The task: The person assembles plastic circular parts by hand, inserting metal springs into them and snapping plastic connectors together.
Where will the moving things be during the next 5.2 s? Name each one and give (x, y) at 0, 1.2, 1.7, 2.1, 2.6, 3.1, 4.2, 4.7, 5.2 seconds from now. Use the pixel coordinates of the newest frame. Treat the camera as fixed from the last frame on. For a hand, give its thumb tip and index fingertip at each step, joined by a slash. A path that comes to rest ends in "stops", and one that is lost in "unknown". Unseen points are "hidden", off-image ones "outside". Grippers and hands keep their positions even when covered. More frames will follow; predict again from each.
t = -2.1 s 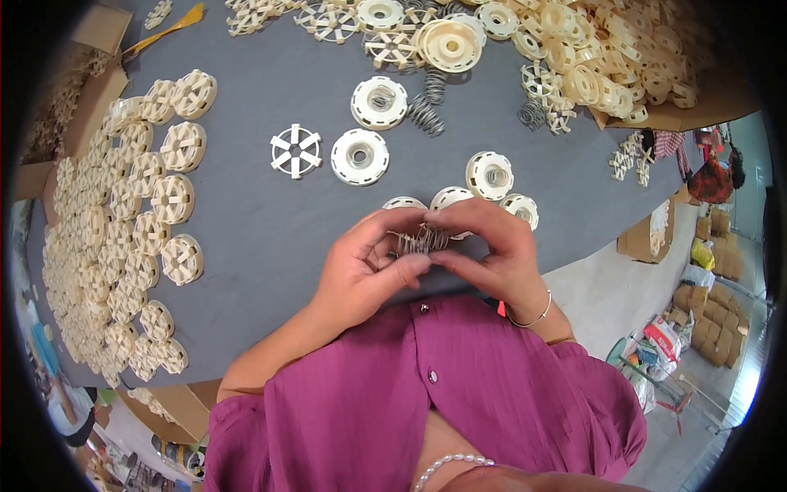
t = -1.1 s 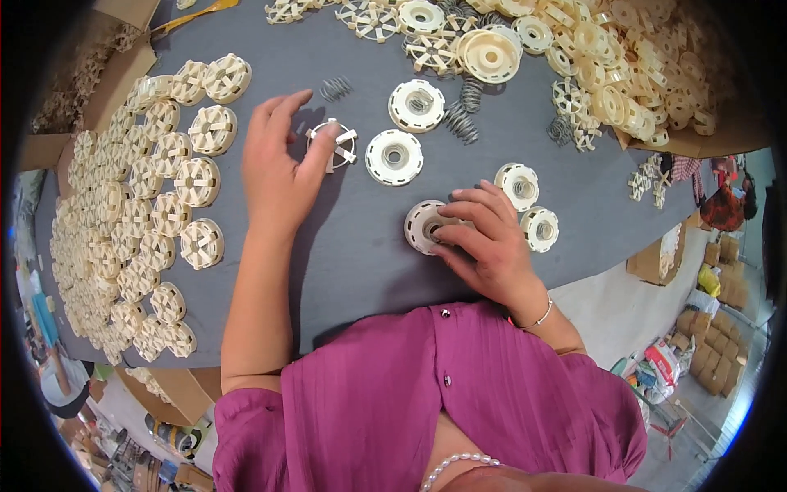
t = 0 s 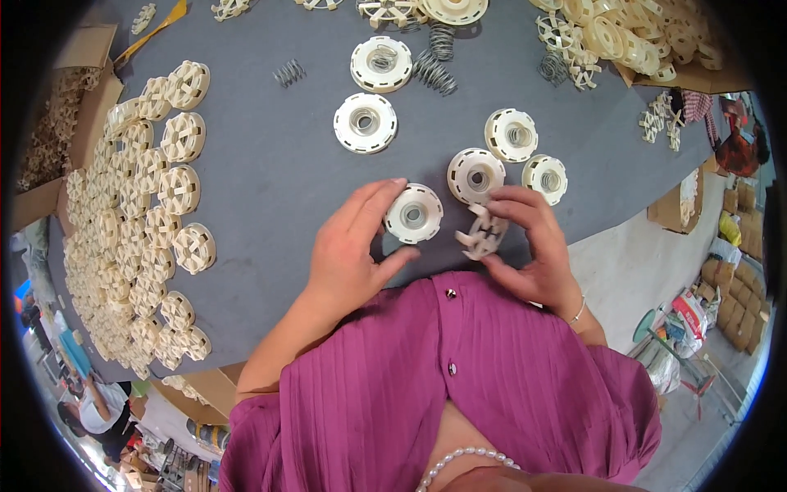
white slotted plastic base: (413, 213) (264, 203) (173, 195) stops
white slotted plastic base: (365, 122) (365, 122) (367, 151) (342, 208) (338, 213) (342, 216) (209, 198) stops
white slotted plastic base: (381, 64) (381, 64) (381, 64) (381, 64) (381, 64) (381, 64) (379, 64) (369, 174) (372, 170)
cream slotted plastic base: (455, 6) (455, 6) (455, 6) (455, 6) (455, 6) (455, 6) (455, 6) (455, 6) (393, 15)
six-spoke plastic connector: (483, 230) (263, 200) (171, 195) stops
six-spoke plastic connector: (391, 7) (391, 7) outside (408, 228) (370, 220) (345, 213) (207, 197) stops
tangled metal springs: (434, 74) (434, 74) (434, 74) (434, 74) (434, 74) (434, 74) (425, 132) (455, 142) (455, 142)
left hand: (415, 253)/(401, 184) (290, 228)/(243, 183) (385, 182)/(350, 120) (365, 240)/(340, 180) (328, 230)/(309, 180) (342, 235)/(330, 183) (382, 113)/(348, 54) (383, 201)/(357, 148) (372, 192)/(372, 163)
right hand: (484, 255)/(490, 202) (467, 113)/(454, 68) (414, 29)/outside (433, 260)/(399, 214) (402, 244)/(370, 187) (372, 239)/(342, 190) (437, 142)/(427, 120) (495, 49)/(491, 26) (390, 36)/(383, 1)

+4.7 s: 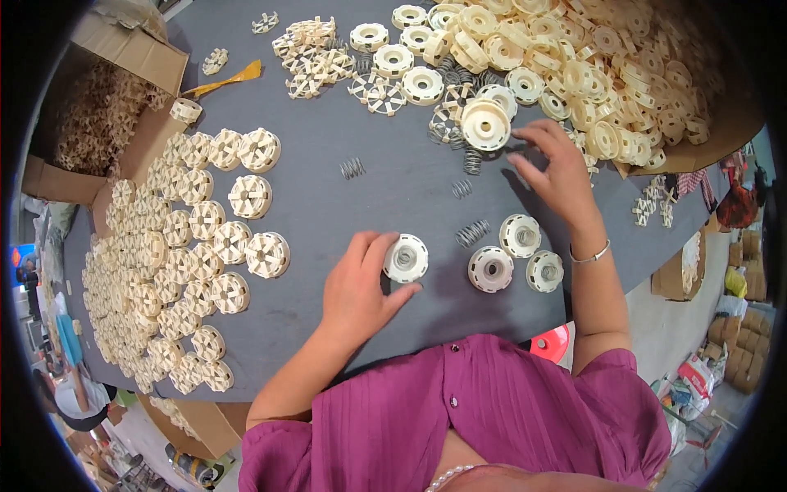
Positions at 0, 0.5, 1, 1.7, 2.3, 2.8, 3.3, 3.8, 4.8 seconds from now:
white slotted plastic base: (405, 258) (407, 256) (406, 256) (403, 282) (401, 286) (396, 286) (395, 288) (396, 285) (253, 254)
cream slotted plastic base: (486, 124) (435, 124) (481, 116) (481, 116) (481, 116) (481, 116) (481, 116) (481, 116) (428, 272)
six-spoke plastic connector: (448, 124) (448, 124) (448, 124) (417, 203) (420, 196) (428, 279) (400, 294) (395, 284) (250, 254)
left hand: (412, 281)/(396, 235) (405, 273)/(408, 250) (404, 254)/(401, 241) (409, 299)/(407, 268) (407, 301)/(407, 269) (407, 311)/(403, 262) (395, 312)/(382, 259) (392, 297)/(395, 260) (426, 302)/(415, 237)
right hand: (512, 157)/(511, 136) (431, 140)/(428, 108) (519, 134)/(529, 112) (429, 186)/(428, 190) (434, 207)/(418, 162) (456, 297)/(446, 242) (425, 315)/(413, 267) (414, 307)/(406, 263) (435, 313)/(417, 235)

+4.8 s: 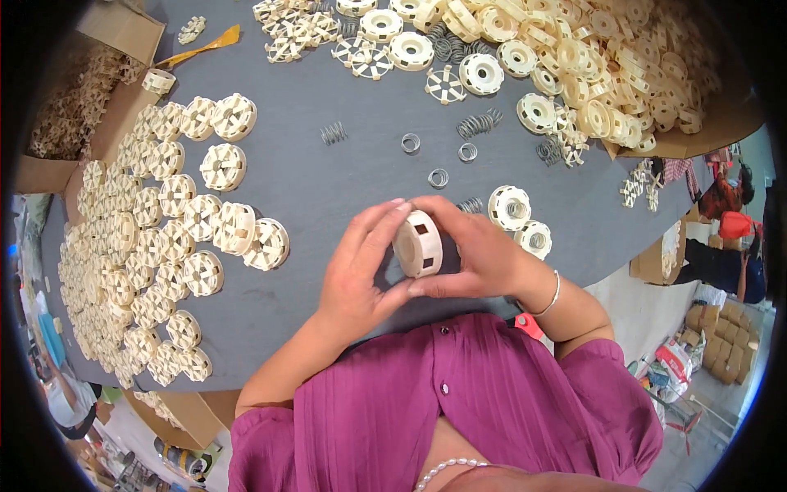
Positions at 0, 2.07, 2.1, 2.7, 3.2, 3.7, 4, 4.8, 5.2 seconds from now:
white slotted plastic base: (481, 241) (481, 241) (481, 241) (481, 241) (481, 241) (486, 239) (412, 261) (368, 275) (364, 278)
cream slotted plastic base: (418, 244) (368, 266) (368, 267) (364, 270) (293, 260) (275, 260) stops
six-spoke plastic connector: (445, 84) (411, 202) (406, 216) (363, 269) (292, 259) (274, 259) stops
six-spoke plastic connector: (371, 59) (371, 59) (371, 59) (371, 59) (371, 59) (362, 51) (400, 126) (424, 265) (413, 276)
six-spoke plastic connector: (352, 50) (352, 50) (352, 50) (352, 50) (352, 50) (348, 51) (350, 141) (342, 200) (342, 200)
tangled metal springs: (470, 207) (470, 207) (470, 207) (470, 207) (470, 207) (470, 207) (408, 225) (398, 216) (398, 216)
left hand: (415, 276)/(405, 206) (370, 303)/(353, 239) (371, 305)/(352, 240) (359, 291)/(356, 237) (307, 284)/(279, 241) (479, 264)/(480, 203) (415, 283)/(417, 222) (387, 305)/(363, 249) (370, 309)/(350, 256)
right hand: (424, 288)/(406, 205) (435, 229)/(409, 180) (432, 242)/(403, 193) (399, 313)/(363, 256) (496, 179)/(495, 153) (369, 72)/(369, 55) (413, 123)/(415, 117) (445, 276)/(424, 225) (428, 294)/(424, 246)

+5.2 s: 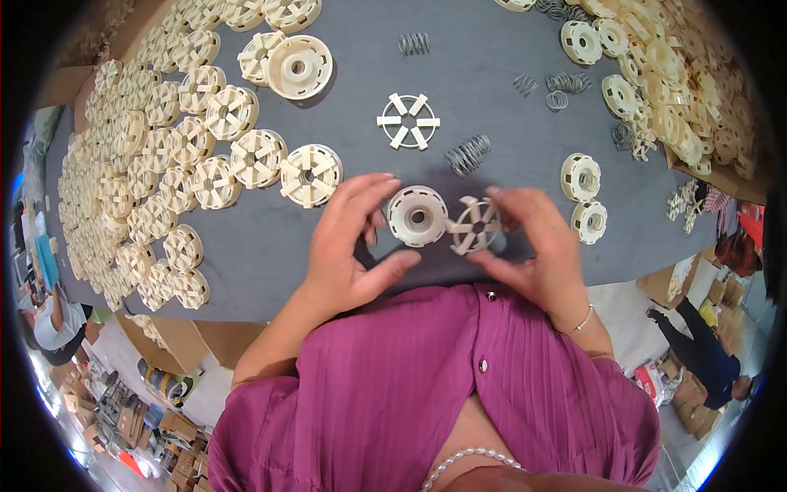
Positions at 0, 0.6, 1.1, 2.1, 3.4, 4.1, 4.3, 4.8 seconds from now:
white slotted plastic base: (417, 215) (415, 219) (338, 184) (302, 153) stops
white slotted plastic base: (580, 177) (580, 177) (580, 177) (580, 177) (492, 218) (485, 219) (476, 228) (341, 195)
white slotted plastic base: (589, 221) (589, 221) (589, 221) (589, 221) (589, 221) (589, 221) (589, 221) (488, 186)
six-spoke plastic connector: (475, 225) (416, 218) (337, 182) (301, 152) stops
six-spoke plastic connector: (407, 121) (407, 121) (407, 121) (623, 234) (534, 240) (485, 218) (475, 226) (340, 195)
left hand: (408, 253)/(401, 186) (401, 241)/(409, 187) (340, 214)/(313, 161) (489, 191)/(510, 144) (474, 246)/(483, 190) (465, 239)/(485, 189) (455, 259)/(477, 195) (438, 233)/(436, 153)
right hand: (476, 248)/(487, 194) (427, 251)/(427, 195) (514, 210)/(523, 183) (630, 229)/(628, 215) (518, 270)/(541, 224) (479, 251)/(502, 206) (492, 258)/(523, 214) (488, 206)/(517, 156)

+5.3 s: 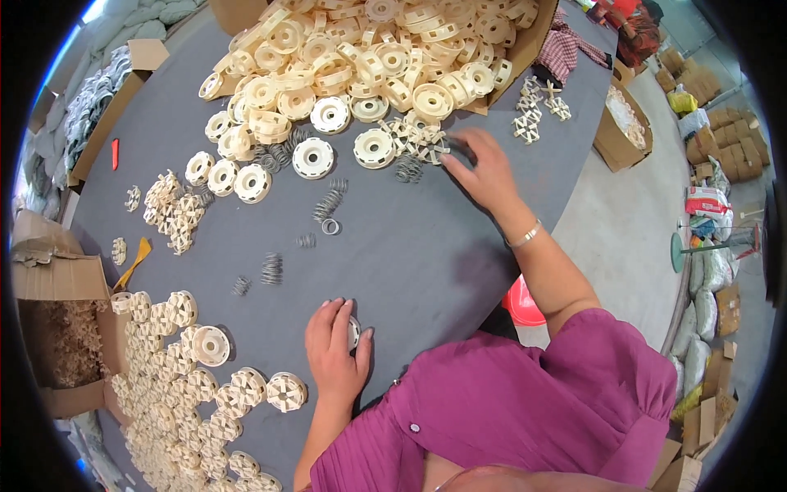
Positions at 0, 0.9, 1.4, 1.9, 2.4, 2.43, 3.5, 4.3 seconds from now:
white slotted plastic base: (349, 332) (343, 335) (341, 335) (341, 335) (344, 335) (345, 336) (260, 375) (260, 375)
white slotted plastic base: (374, 149) (374, 149) (374, 149) (374, 149) (374, 149) (374, 149) (356, 319) (364, 322)
six-spoke plastic connector: (432, 145) (439, 226) (387, 290) (349, 322) (344, 336) (344, 335) (259, 376) (259, 376)
metal coil spring: (330, 226) (330, 226) (330, 226) (330, 226) (330, 226) (330, 226) (330, 226) (360, 326)
left hand: (367, 334)/(349, 304) (369, 356)/(328, 314) (365, 349)/(330, 314) (357, 342)/(339, 321) (358, 349)/(335, 316) (359, 349)/(336, 315) (370, 340)/(324, 309) (383, 343)/(358, 307)
right hand: (449, 158)/(454, 135) (455, 243)/(449, 203) (424, 288)/(404, 249) (393, 321)/(360, 286) (378, 341)/(348, 314) (378, 341)/(348, 314) (363, 308)/(346, 278) (317, 176)/(305, 142)

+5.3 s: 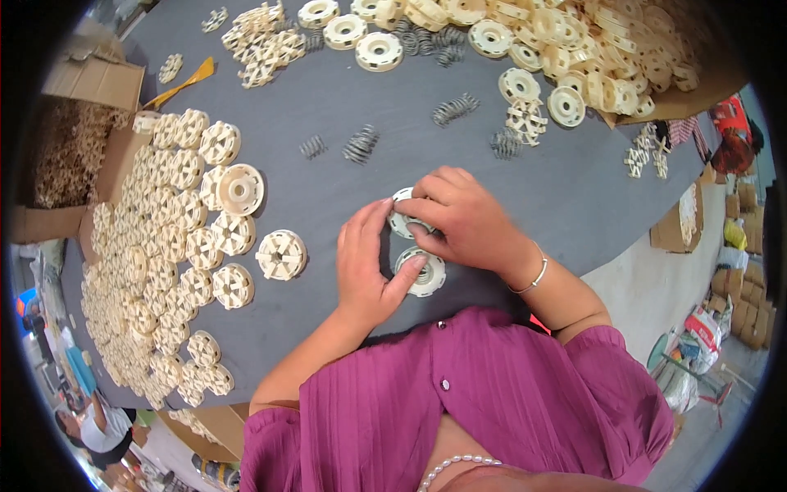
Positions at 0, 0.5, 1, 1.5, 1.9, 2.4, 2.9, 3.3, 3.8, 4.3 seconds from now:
six-spoke plastic connector: (528, 118) (526, 115) (547, 162) (573, 170) (495, 228) (494, 229) (494, 228) (457, 269) (422, 275) (419, 279)
six-spoke plastic connector: (524, 128) (518, 126) (537, 172) stops
left hand: (423, 259)/(386, 203) (411, 254)/(381, 205) (404, 252)/(376, 205) (426, 308)/(386, 250) (422, 288)/(425, 266) (425, 293)/(427, 268) (421, 291)/(419, 259) (393, 280)/(386, 250) (416, 295)/(407, 246) (422, 301)/(417, 248)
right hand: (417, 230)/(402, 210) (513, 109)/(519, 93) (532, 198)/(543, 158) (558, 193)/(576, 148) (499, 257)/(506, 204) (501, 259)/(507, 205) (502, 257)/(505, 207) (473, 293)/(464, 239) (448, 297)/(424, 254) (445, 299)/(432, 252)

